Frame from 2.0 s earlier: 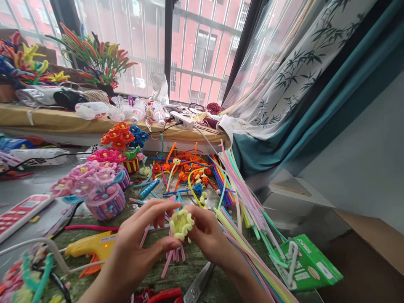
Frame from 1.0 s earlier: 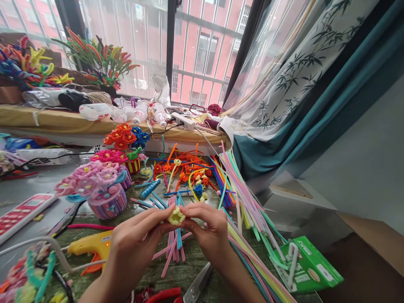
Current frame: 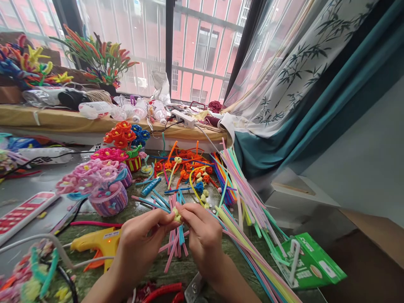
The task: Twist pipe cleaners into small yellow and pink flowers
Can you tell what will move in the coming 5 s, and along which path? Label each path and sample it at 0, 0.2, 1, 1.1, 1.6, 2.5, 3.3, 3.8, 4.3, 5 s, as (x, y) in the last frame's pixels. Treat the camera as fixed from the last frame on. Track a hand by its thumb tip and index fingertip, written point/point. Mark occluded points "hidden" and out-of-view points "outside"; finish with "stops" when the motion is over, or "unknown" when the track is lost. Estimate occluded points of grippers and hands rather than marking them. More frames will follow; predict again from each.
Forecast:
pale yellow pipe cleaner flower: (177, 215) (176, 216) (176, 208) (176, 209) (187, 206) (178, 212) (175, 215) (176, 216) (176, 215) (179, 215)
left hand: (176, 218)/(172, 230) (176, 219)/(170, 229) (173, 218)/(168, 217) (172, 217)/(167, 215) (175, 210)/(178, 202) (177, 217)/(174, 226) (178, 220)/(167, 235) (175, 221)/(166, 237) (170, 219)/(166, 239) (172, 216)/(167, 230)
right hand: (187, 218)/(172, 206) (188, 218)/(172, 206) (182, 214)/(173, 195) (178, 217)/(175, 191) (186, 212)/(176, 224) (182, 216)/(183, 224) (181, 220)/(177, 225) (183, 222)/(184, 229) (184, 222)/(187, 231) (186, 220)/(191, 229)

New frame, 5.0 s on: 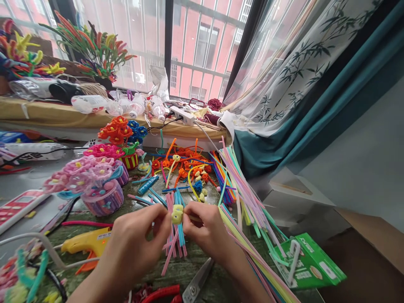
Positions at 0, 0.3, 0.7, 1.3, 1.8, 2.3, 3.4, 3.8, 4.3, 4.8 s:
pale yellow pipe cleaner flower: (177, 215) (175, 220) (174, 220) (174, 222) (173, 223) (173, 218) (177, 215) (175, 212) (176, 216) (174, 216)
left hand: (170, 217)/(164, 231) (175, 215)/(166, 232) (177, 218)/(167, 233) (176, 218)/(165, 236) (171, 221)/(159, 238) (161, 223)/(155, 241) (168, 214)/(161, 227) (173, 216)/(172, 225) (175, 219)/(169, 234) (175, 221)/(160, 241)
right hand: (184, 220)/(189, 230) (183, 224)/(188, 231) (182, 224)/(181, 232) (176, 221)/(181, 236) (177, 227)/(189, 238) (182, 227)/(194, 236) (183, 222)/(194, 233) (177, 220)/(177, 229) (179, 221)/(182, 230) (178, 221)/(181, 232)

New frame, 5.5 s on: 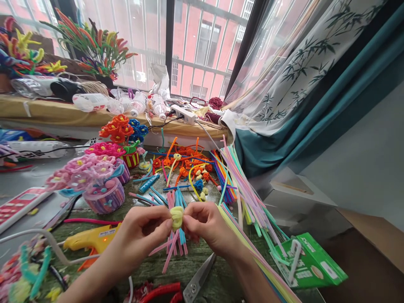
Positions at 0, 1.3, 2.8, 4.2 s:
left hand: (173, 222)/(162, 242) (166, 210)/(161, 230) (173, 217)/(159, 237) (163, 220)/(157, 239)
right hand: (181, 220)/(184, 230) (181, 218)/(188, 228) (179, 222)/(178, 240) (179, 225)/(187, 233)

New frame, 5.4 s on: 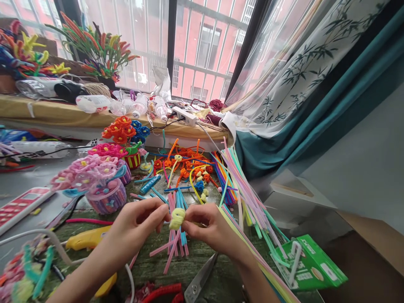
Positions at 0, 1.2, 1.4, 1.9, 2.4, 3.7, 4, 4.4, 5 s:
pale yellow pipe cleaner flower: (177, 219) (179, 220) (177, 219) (176, 217) (181, 216) (177, 223) (179, 224) (178, 229) (179, 233)
left hand: (170, 208)/(162, 229) (176, 222)/(169, 240) (170, 223)/(168, 238) (166, 224)/(166, 245) (170, 207)/(167, 228) (184, 217)/(176, 230) (183, 220)/(174, 234) (186, 224)/(174, 236) (180, 230)/(175, 242)
right hand: (177, 228)/(181, 233) (182, 226)/(187, 230) (183, 227)/(189, 232) (182, 229)/(192, 235) (183, 218)/(190, 227) (182, 230)/(186, 235) (181, 231)/(186, 237) (187, 236)/(190, 242) (187, 237)/(192, 245)

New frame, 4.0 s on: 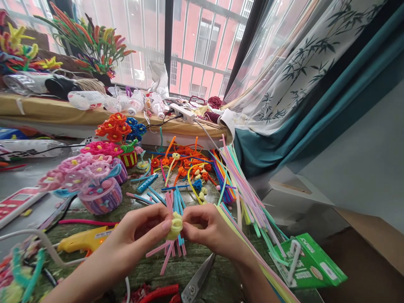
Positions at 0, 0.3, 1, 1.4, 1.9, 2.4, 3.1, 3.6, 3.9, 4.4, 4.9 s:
pale yellow pipe cleaner flower: (175, 226) (174, 230) (175, 234) (176, 234) (177, 227) (178, 222) (179, 216) (170, 206) (173, 209) (171, 208) (180, 209)
left hand: (179, 221)/(170, 235) (182, 226)/(169, 238) (176, 232)/(171, 245) (175, 232)/(165, 249) (169, 225)/(165, 246) (171, 230)/(171, 249) (179, 228)/(180, 205) (166, 213)/(167, 202) (168, 216)/(174, 202) (165, 212)/(170, 215) (170, 217)/(177, 219)
right hand: (177, 232)/(182, 238) (183, 237)/(186, 244) (183, 238)/(189, 247) (184, 238)/(188, 246) (187, 233)/(193, 240) (182, 233)/(197, 237) (179, 219)/(172, 223) (177, 220)/(175, 200) (174, 214)/(170, 204) (177, 219)/(170, 198) (175, 212)/(173, 211)

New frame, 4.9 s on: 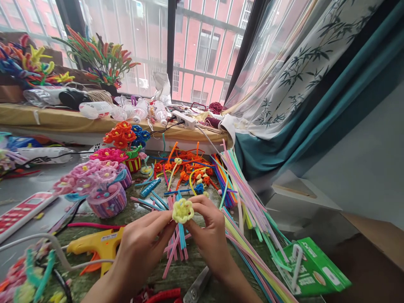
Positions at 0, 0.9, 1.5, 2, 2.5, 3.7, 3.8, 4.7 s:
pale yellow pipe cleaner flower: (182, 211) (184, 220) (189, 223) (182, 220) (184, 217) (189, 230) (187, 231) (188, 223)
blue lighter: (151, 188) (156, 180) (159, 177) (147, 208) (152, 215) (150, 227) (151, 228) (149, 195)
left hand: (173, 220)/(180, 221) (160, 192)/(156, 186) (163, 185)/(163, 185) (173, 204)/(169, 213) (178, 214)/(171, 222) (174, 221)/(174, 225) (174, 222)/(176, 226) (154, 189)/(163, 202)
right hand: (178, 215)/(175, 214) (180, 219)/(174, 223) (182, 220)/(175, 218) (179, 218)/(172, 224) (180, 219)/(177, 230) (180, 241)/(178, 244) (178, 240)/(177, 246) (181, 225)/(181, 234)

